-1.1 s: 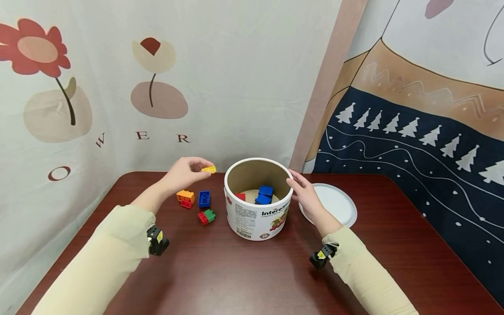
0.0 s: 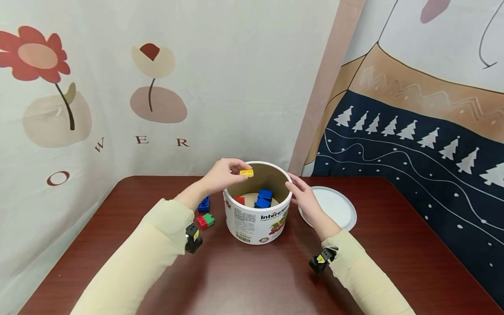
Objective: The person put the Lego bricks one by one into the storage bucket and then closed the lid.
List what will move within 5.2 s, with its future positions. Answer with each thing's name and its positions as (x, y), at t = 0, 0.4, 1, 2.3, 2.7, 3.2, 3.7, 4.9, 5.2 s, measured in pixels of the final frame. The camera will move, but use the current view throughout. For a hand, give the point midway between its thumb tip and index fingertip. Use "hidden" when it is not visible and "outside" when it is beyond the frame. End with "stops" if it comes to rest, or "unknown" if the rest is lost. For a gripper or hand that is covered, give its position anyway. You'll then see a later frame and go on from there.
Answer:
orange Lego brick: (183, 199) (183, 199) (183, 199) (182, 201) (182, 201) (181, 195) (179, 185) (214, 164) (229, 164)
left hand: (241, 175) (247, 176) (208, 173) (175, 202) (173, 201) (172, 194) (171, 182) (206, 162) (221, 162)

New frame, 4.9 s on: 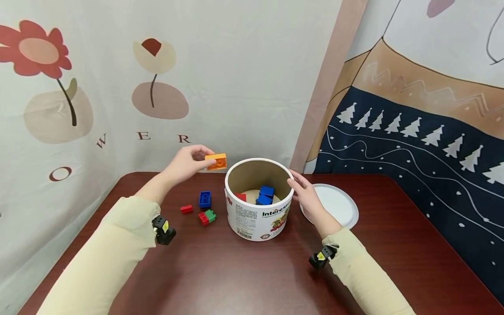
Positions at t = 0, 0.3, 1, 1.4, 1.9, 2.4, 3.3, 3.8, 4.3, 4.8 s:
orange Lego brick: (216, 161) (231, 161) (252, 171) (256, 178) (259, 203) stops
narrow red Lego brick: (187, 209) (187, 209) (187, 209) (187, 209) (187, 209) (187, 209) (186, 208) (189, 210) (186, 203) (189, 191)
left hand: (207, 159) (222, 159) (244, 168) (246, 174) (225, 170) (187, 185) (179, 208) (180, 212) (178, 205) (179, 192)

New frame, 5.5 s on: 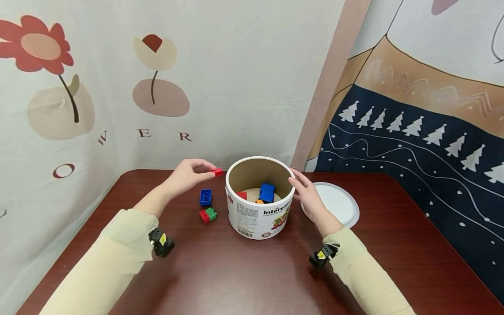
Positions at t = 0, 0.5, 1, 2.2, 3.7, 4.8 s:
narrow red Lego brick: (218, 171) (244, 171) (256, 174) hidden hidden hidden
blue Lego brick: (206, 198) (206, 198) (206, 198) (206, 198) (200, 193) (193, 173)
left hand: (208, 173) (235, 172) (248, 175) (196, 176) (191, 192) (185, 172)

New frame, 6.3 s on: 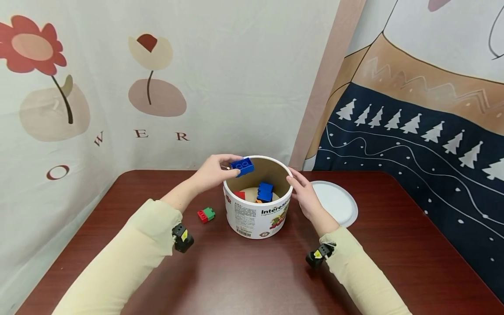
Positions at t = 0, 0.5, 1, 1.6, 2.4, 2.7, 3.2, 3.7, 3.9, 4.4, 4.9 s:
blue Lego brick: (243, 167) (256, 172) (265, 198) stops
small red Lego brick: (202, 216) (202, 216) (202, 216) (202, 216) (202, 216) (202, 216) (202, 214) (200, 212) (198, 208) (196, 190) (199, 177)
left hand: (234, 165) (248, 171) (257, 173) (222, 166) (193, 200) (195, 210) (196, 216) (194, 214) (192, 211) (190, 194) (194, 179)

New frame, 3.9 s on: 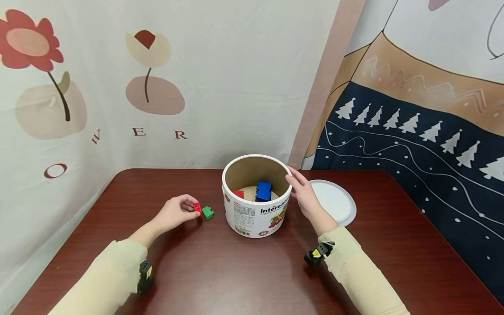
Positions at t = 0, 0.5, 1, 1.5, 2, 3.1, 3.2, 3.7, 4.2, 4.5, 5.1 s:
small red Lego brick: (197, 207) (195, 190) (198, 176) (207, 165) (224, 160) (267, 163) (268, 164) hidden hidden hidden hidden
left hand: (191, 210) (189, 193) (193, 178) (202, 167) (218, 161) (261, 164) (261, 163) (231, 144) (199, 168) (195, 187) (202, 206)

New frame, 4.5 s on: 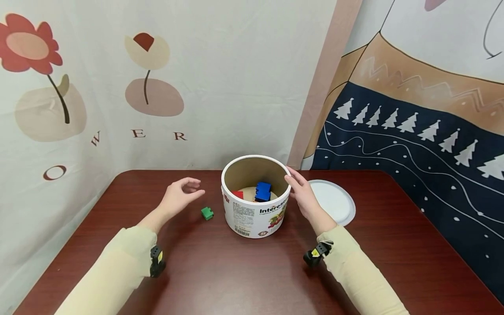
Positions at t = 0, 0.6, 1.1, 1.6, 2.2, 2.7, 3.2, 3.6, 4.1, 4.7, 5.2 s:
green Lego brick: (207, 213) (207, 212) (207, 213) (205, 212) (198, 192) (200, 174) (207, 164) (217, 161) (238, 163) (246, 169) hidden
left hand: (195, 188) (201, 207) (202, 214) (200, 213) (194, 193) (196, 173) (203, 163) (214, 160) (234, 163) (241, 168) (239, 169)

